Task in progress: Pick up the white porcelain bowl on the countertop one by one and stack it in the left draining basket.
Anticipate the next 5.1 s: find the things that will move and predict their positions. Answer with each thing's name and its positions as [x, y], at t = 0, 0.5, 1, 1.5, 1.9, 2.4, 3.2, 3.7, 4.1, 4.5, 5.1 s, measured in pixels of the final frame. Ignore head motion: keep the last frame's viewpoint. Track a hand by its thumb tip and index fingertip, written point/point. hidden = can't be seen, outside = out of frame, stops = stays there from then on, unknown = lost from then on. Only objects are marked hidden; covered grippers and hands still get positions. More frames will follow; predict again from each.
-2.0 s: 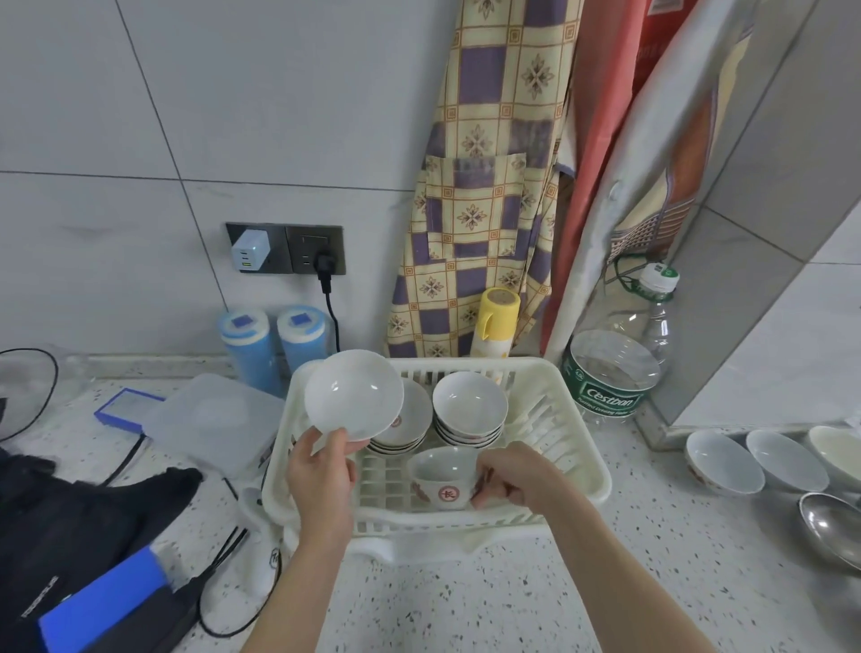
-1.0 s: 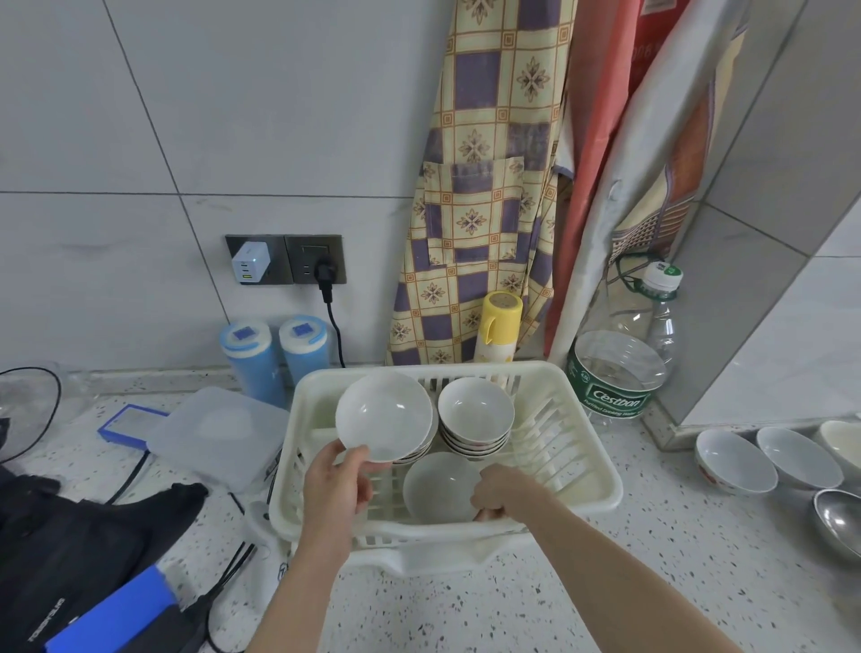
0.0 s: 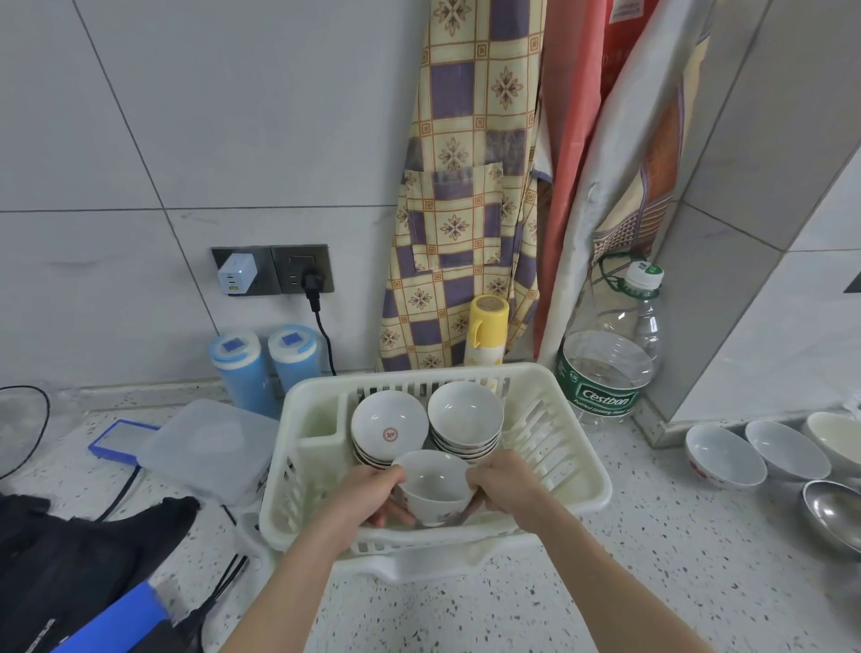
white porcelain bowl with red emblem inside: hidden hidden hidden hidden hidden outside outside outside outside [790, 509] [431, 462]
off-white porcelain bowl: hidden hidden hidden hidden hidden outside outside outside outside outside [568, 451]
left hand: [402, 476]/[407, 488] [399, 491]/[401, 502] [398, 516]/[393, 519] [399, 515]/[394, 522] [403, 509]/[390, 518] [445, 484]/[456, 474] outside outside outside/[858, 593] [756, 535]/[755, 527] [407, 496]/[410, 497]
right hand: [478, 487]/[490, 489] [477, 489]/[478, 498] [484, 497]/[475, 503] [484, 503]/[480, 505] [479, 488]/[486, 497] [577, 491]/[557, 482] outside outside outside outside [608, 477]/[593, 478]

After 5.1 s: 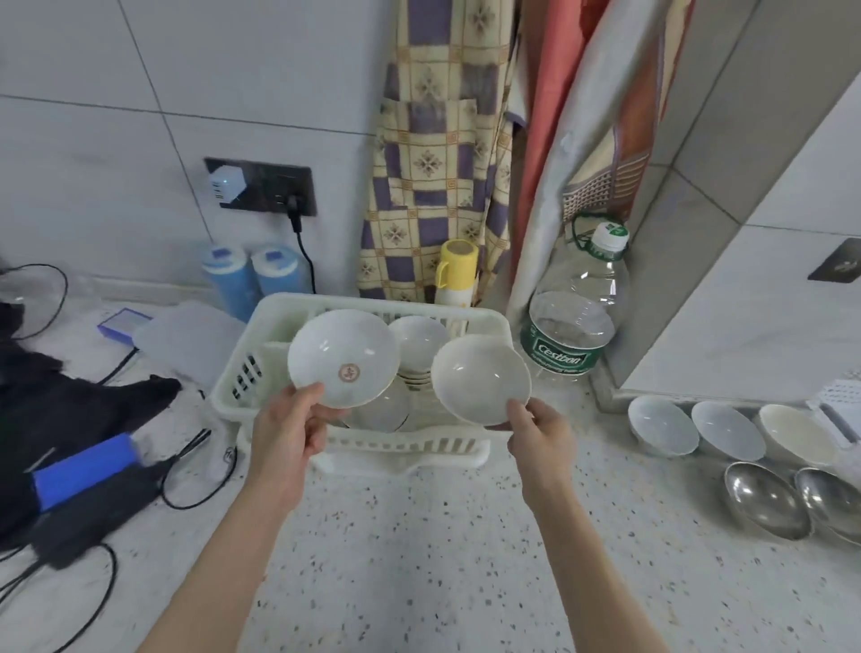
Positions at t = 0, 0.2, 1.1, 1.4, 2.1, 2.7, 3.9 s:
white porcelain bowl with red emblem inside: [343, 358] [288, 345] [309, 331] [312, 334] [318, 339] [320, 340] [362, 381]
off-white porcelain bowl: [480, 378] [416, 374] [371, 398] [373, 398] [375, 399] [375, 400] [367, 419]
left hand: [320, 384]/[327, 388] [270, 373]/[275, 373] [293, 349]/[293, 346] [298, 348]/[296, 347] [301, 351]/[298, 349] [303, 351]/[299, 350] [331, 372]/[336, 387]
right hand: [511, 406]/[497, 405] [453, 387]/[439, 396] [408, 388]/[404, 419] [410, 394]/[402, 423] [409, 403]/[414, 387] [407, 406]/[407, 386] [403, 371]/[399, 399]

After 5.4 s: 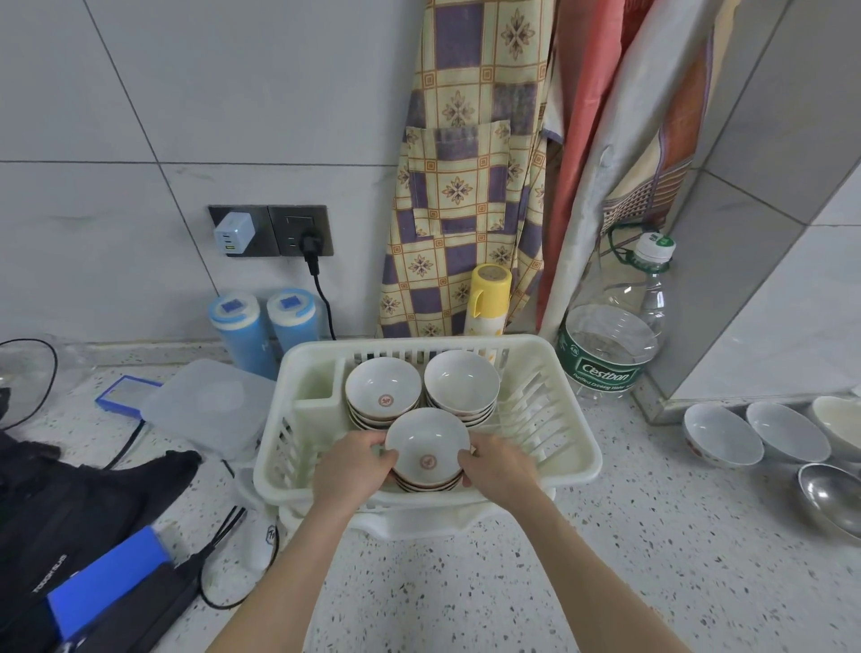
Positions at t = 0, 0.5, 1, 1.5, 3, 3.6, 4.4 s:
white porcelain bowl with floral pattern: [722, 435] [722, 435] [722, 435] [722, 435] [690, 463] [637, 451] [408, 424]
white porcelain bowl with floral pattern: [787, 432] [787, 432] [787, 432] [787, 432] [797, 432] [730, 412] [530, 433]
left hand: [396, 446]/[403, 436] [377, 431]/[369, 416] [596, 466]/[614, 457] [716, 464]/[706, 468] [675, 499]/[657, 478] [625, 494]/[610, 474] [393, 464]/[391, 451]
right hand: [469, 455]/[465, 462] [492, 431]/[475, 421] [738, 494]/[717, 485] [805, 489]/[792, 488] [768, 439]/[763, 433] [747, 455]/[731, 454] [564, 417]/[558, 416]

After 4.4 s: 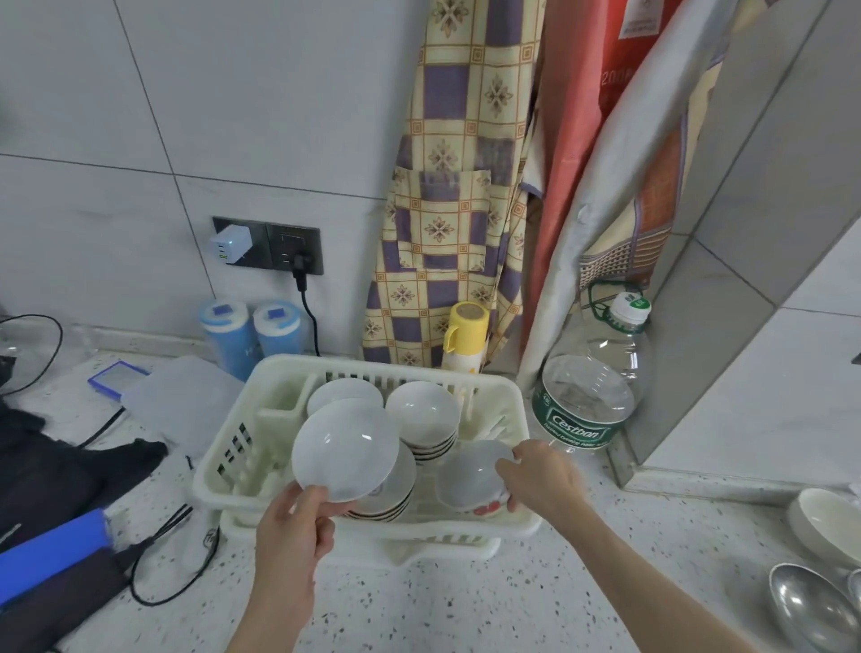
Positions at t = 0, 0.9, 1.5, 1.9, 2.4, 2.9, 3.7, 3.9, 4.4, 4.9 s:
white porcelain bowl with floral pattern: [346, 450] [366, 453] [423, 451] [454, 465] [461, 482] [456, 490] [449, 486] stops
white porcelain bowl with floral pattern: [475, 478] [451, 492] [454, 499] [468, 513] hidden hidden hidden hidden hidden hidden
left hand: [324, 487]/[327, 474] [335, 480]/[344, 468] [392, 471]/[402, 458] [421, 479]/[428, 494] [440, 485]/[428, 469] [437, 510]/[422, 471] [438, 506]/[422, 480] [471, 536]/[471, 531] outside outside
right hand: [509, 468]/[507, 465] [503, 497]/[499, 486] [495, 481]/[495, 491] [495, 469]/[493, 485] [510, 492]/[503, 494] [505, 501]/[504, 496] [502, 489]/[497, 487] [552, 532]/[533, 509] outside outside

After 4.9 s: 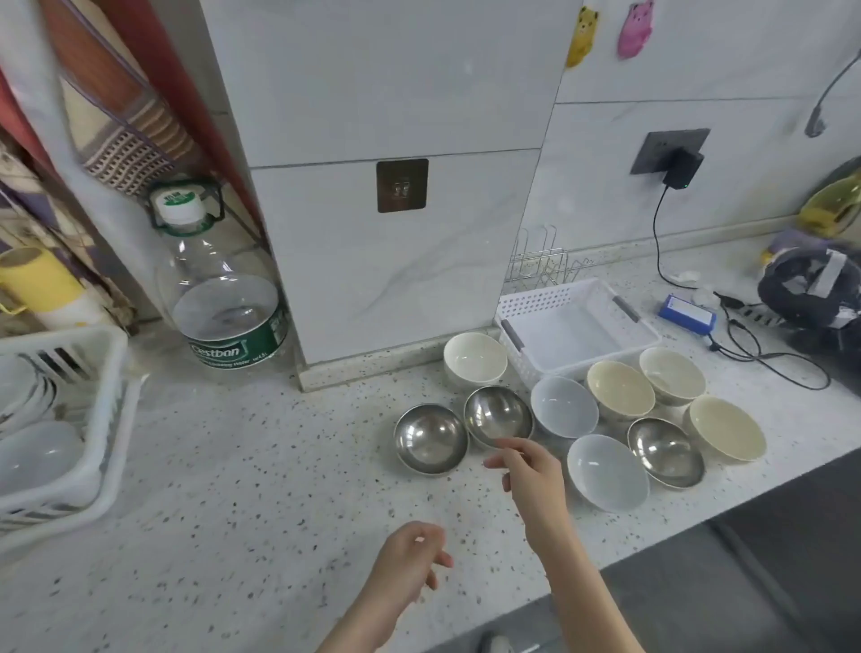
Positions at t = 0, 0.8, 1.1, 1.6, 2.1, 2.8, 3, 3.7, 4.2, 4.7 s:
bluish-white porcelain bowl: [607, 473] [610, 475] [575, 468] [536, 448] [488, 446] [18, 582] outside outside outside outside
bluish-white porcelain bowl: [564, 407] [564, 407] [564, 407] [559, 407] [572, 412] [277, 441] [193, 417] [16, 435] [11, 459] [45, 457]
left hand: [438, 528]/[445, 538] [587, 509]/[587, 497] [551, 504]/[550, 486] [520, 491]/[519, 471] [474, 488]/[473, 468] [5, 645]/[33, 620] outside outside outside outside
right hand: [507, 453]/[493, 438] [643, 423]/[627, 413] [628, 421]/[616, 417] [584, 429]/[576, 434] [595, 442]/[581, 447] [300, 478]/[279, 484] [226, 437]/[202, 450] [35, 420]/[56, 445] [39, 433]/[37, 462] [62, 451]/[81, 448]

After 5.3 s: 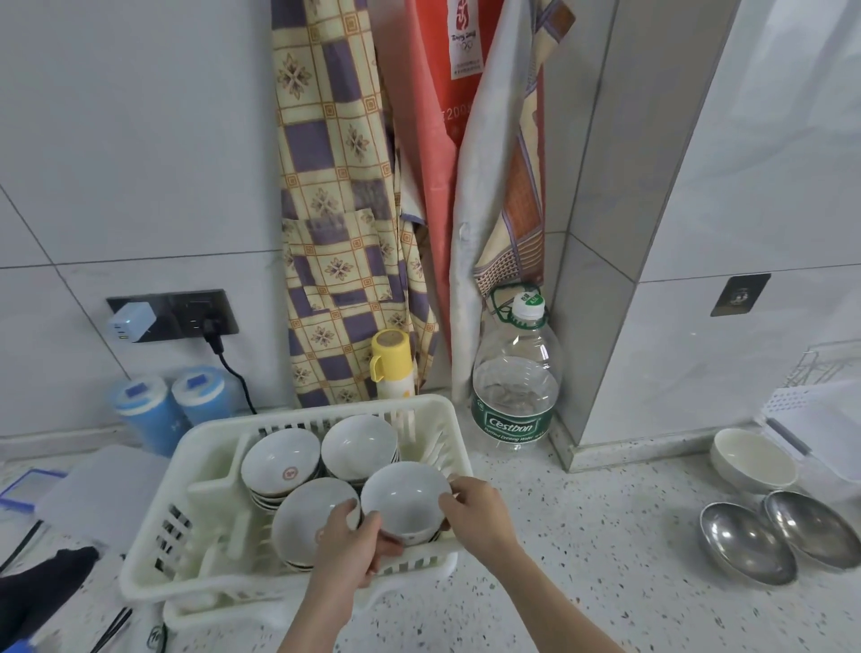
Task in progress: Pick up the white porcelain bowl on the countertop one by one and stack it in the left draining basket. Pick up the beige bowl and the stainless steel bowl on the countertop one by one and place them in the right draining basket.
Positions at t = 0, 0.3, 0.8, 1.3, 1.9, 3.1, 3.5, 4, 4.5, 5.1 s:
bluish-white porcelain bowl: [406, 501] [404, 504] [400, 503] [401, 503] [432, 515] hidden hidden hidden hidden hidden
beige bowl: outside outside outside outside outside outside outside outside outside [832, 461]
beige bowl: outside outside outside outside outside outside outside outside outside [807, 417]
left hand: [373, 518]/[368, 512] [378, 525]/[381, 504] [380, 536]/[383, 518] [387, 537]/[388, 516] [565, 611]/[571, 608] outside outside outside outside outside
right hand: [449, 502]/[451, 514] [445, 500]/[447, 514] [440, 496]/[446, 505] [442, 492]/[447, 504] [644, 601]/[625, 596] outside outside outside outside [859, 432]/[830, 427]

